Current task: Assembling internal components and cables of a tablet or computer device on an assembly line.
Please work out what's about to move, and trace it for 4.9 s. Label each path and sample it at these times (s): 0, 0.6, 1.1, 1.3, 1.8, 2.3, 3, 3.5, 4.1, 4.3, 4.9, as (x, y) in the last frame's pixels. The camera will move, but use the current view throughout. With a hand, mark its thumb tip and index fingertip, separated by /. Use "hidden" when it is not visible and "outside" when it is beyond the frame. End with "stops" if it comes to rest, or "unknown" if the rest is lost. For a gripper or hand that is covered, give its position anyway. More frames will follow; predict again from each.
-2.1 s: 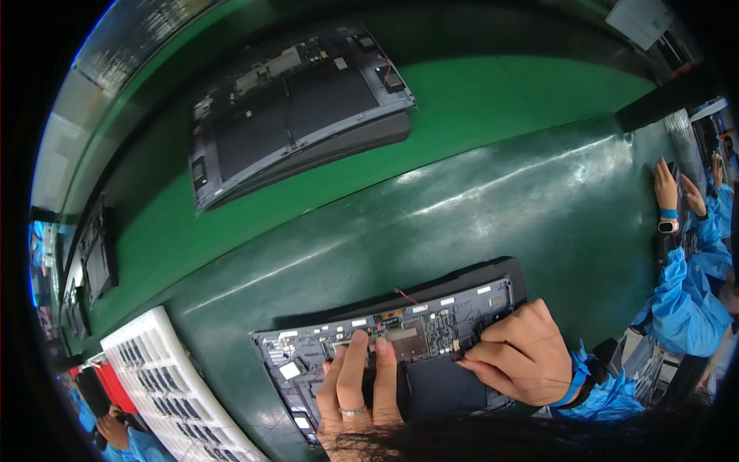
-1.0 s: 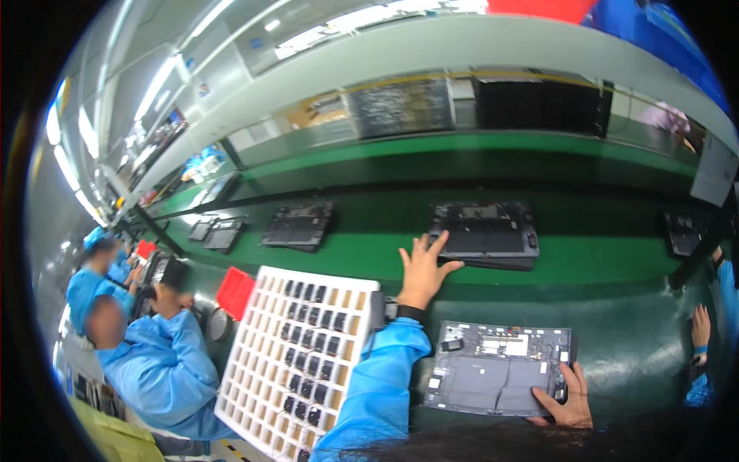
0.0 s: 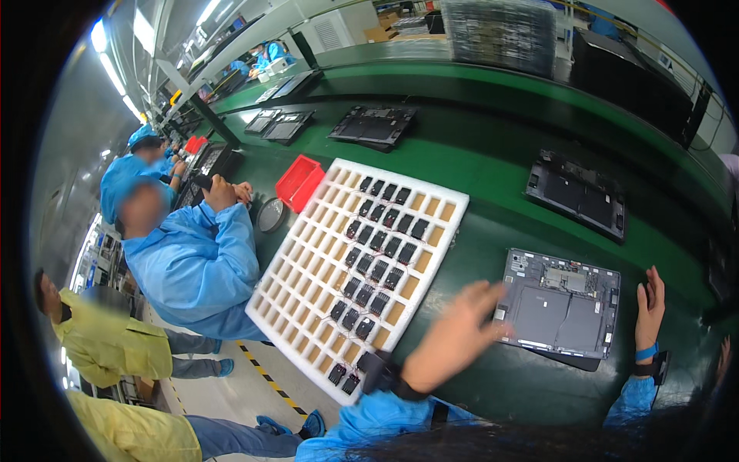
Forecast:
bunch of small black wired speakers: hidden (412, 226) (463, 253) (462, 262) (461, 255) (464, 268) stops
small black wired speaker: hidden hidden hidden hidden hidden (510, 274) (536, 293) (507, 264) (507, 270) (508, 276) (521, 293)
left hand: (504, 326)/(501, 289) (399, 208)/(400, 207) (472, 236)/(468, 229) (467, 267)/(464, 253) (448, 250)/(448, 233) (533, 271)/(531, 267) (555, 302)/(557, 290) (528, 259)/(525, 259) (525, 267)/(524, 267) (527, 269)/(526, 268) (544, 284)/(543, 278)
right hand: (645, 287)/(654, 265) (636, 299)/(642, 280) (634, 299)/(637, 282) (634, 300)/(637, 284) (634, 300)/(636, 284) (633, 304)/(632, 290) (566, 301)/(568, 297) (575, 277)/(585, 262) (572, 267)/(572, 266) (568, 279)/(571, 272) (573, 287)/(575, 275)

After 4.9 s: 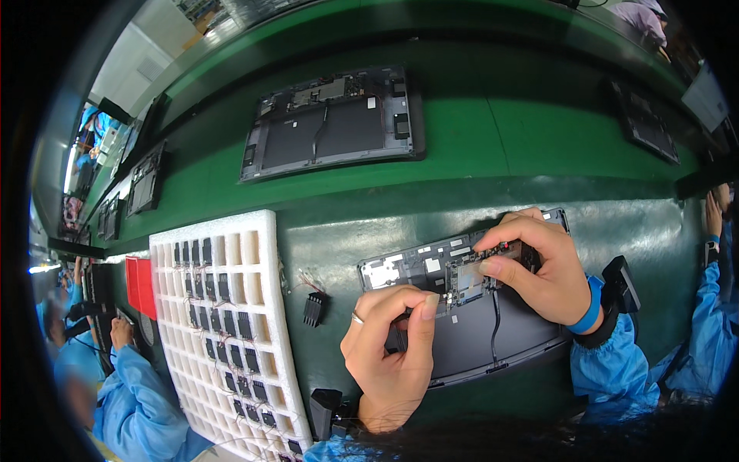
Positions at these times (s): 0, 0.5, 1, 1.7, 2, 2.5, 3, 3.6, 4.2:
small black wired speaker: (396, 336) (403, 334) (406, 332) (413, 331) (414, 331) (412, 326) (406, 328) (405, 326) (418, 318)
left hand: (431, 298)/(423, 293) (434, 296)/(426, 291) (440, 293)/(433, 286) (443, 291)/(436, 284) (441, 291)/(434, 283) (446, 293)/(448, 277) (438, 294)/(440, 279) (433, 290)/(432, 282) (453, 294)/(446, 287)

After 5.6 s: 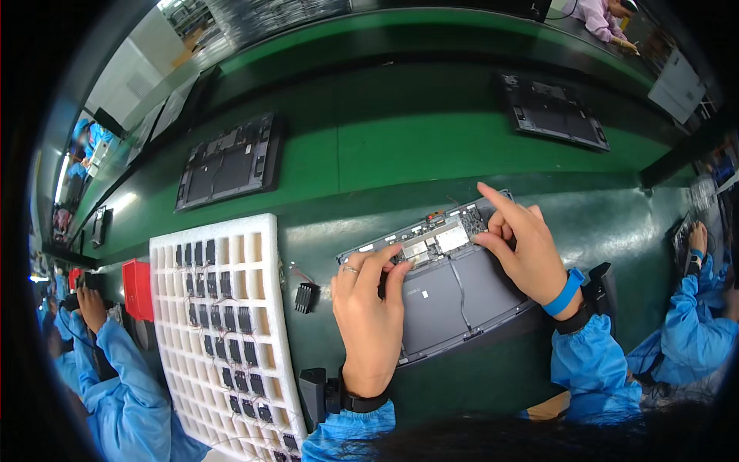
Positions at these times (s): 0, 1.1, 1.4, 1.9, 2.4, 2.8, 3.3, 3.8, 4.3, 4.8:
open gray tablet chassis: (441, 281) (448, 305) (449, 306) (447, 305) (445, 306) (445, 306) (445, 306) (450, 301) (419, 177) (339, 125)
open gray tablet chassis: (553, 111) (553, 111) (553, 111) (553, 111) (553, 111) (553, 111) (553, 111) (492, 107) (559, 98) (490, 296)
small black wired speaker: (382, 284) (377, 290) (376, 292) (376, 292) (376, 292) (376, 292) (376, 292) (368, 294) (335, 177) hidden
circuit board with silver shields: (436, 243) (452, 261) (472, 247) (467, 244) (460, 254) (460, 252) (462, 246) (468, 272) (421, 136) (330, 89)
left hand: (404, 268)/(394, 245) (405, 303)/(428, 266) (437, 312)/(437, 271) (460, 316)/(455, 280) (442, 325)/(453, 292) (454, 324)/(458, 289) (476, 324)/(469, 289) (494, 359)/(473, 292) (450, 232)/(447, 171) (362, 252)/(337, 234)
right hand: (483, 237)/(477, 198) (489, 279)/(482, 251) (477, 251)/(476, 230) (484, 261)/(483, 246) (511, 292)/(520, 275) (504, 289)/(513, 247) (495, 280)/(503, 243) (516, 131)/(550, 138) (604, 133)/(594, 129) (565, 292)/(559, 265)

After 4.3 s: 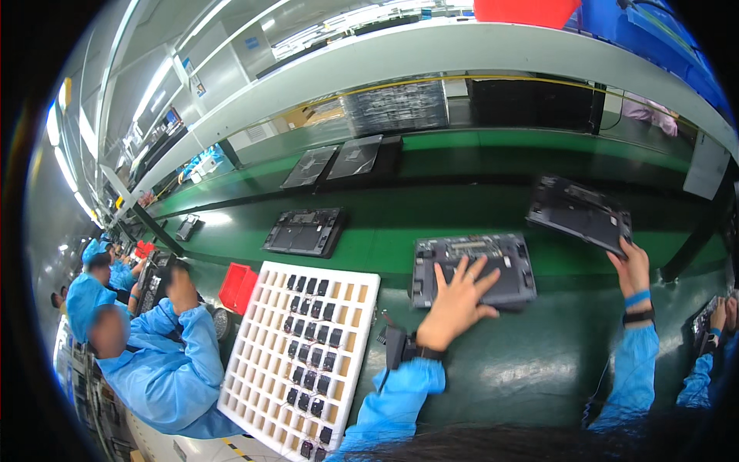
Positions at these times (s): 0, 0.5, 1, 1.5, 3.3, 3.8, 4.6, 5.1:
open gray tablet chassis: (472, 270) (434, 238) stops
open gray tablet chassis: (581, 215) (509, 357) (500, 355) stops
circuit board with silver shields: (471, 247) (433, 223) stops
small black wired speaker: hidden hidden hidden hidden hidden (402, 334) (519, 324) (496, 340)
left hand: (493, 315)/(497, 272) (430, 317)/(416, 300) (410, 316)/(403, 306) (408, 327)/(398, 313) (392, 327)/(394, 328) (396, 332)/(393, 328) (471, 335)/(481, 324) (477, 349)/(475, 346)
right hand: (624, 237)/(617, 234) (575, 367)/(577, 349) (594, 306)/(596, 296) (587, 291)/(583, 288) (576, 305)/(569, 306) (580, 303)/(573, 304) (508, 327)/(508, 318) (505, 334)/(496, 332)

